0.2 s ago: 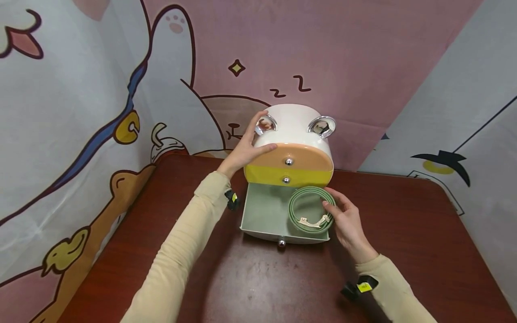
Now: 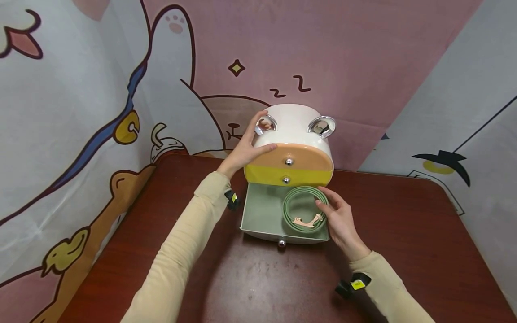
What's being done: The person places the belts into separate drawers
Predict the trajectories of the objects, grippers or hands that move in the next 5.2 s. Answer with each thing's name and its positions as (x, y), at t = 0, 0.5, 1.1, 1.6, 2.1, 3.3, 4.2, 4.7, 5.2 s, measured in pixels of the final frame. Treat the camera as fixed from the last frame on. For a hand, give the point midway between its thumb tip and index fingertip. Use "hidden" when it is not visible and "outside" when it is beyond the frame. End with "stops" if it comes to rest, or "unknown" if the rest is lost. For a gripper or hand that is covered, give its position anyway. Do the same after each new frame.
coiled green belt with gold buckle: (305, 209) (293, 213) (286, 214) (282, 215) (283, 214) (283, 214) (283, 214) (284, 206) (284, 203)
right hand: (324, 194) (309, 198) (299, 198) (295, 198) (296, 209) (286, 245) (284, 247) (286, 234) (286, 229)

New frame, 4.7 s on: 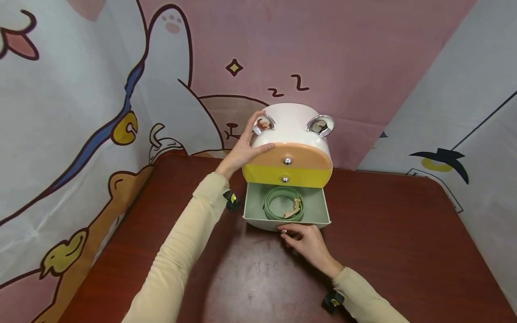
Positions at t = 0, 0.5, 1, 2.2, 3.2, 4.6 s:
coiled green belt with gold buckle: (284, 205) (283, 203) (284, 199) (283, 190) (284, 187) hidden
pale green drawer with silver knob: (286, 207) (285, 205) (287, 202) (284, 197) (284, 193) (283, 189)
right hand: (285, 234) (285, 228) (291, 223) (289, 208) (288, 200) (288, 193)

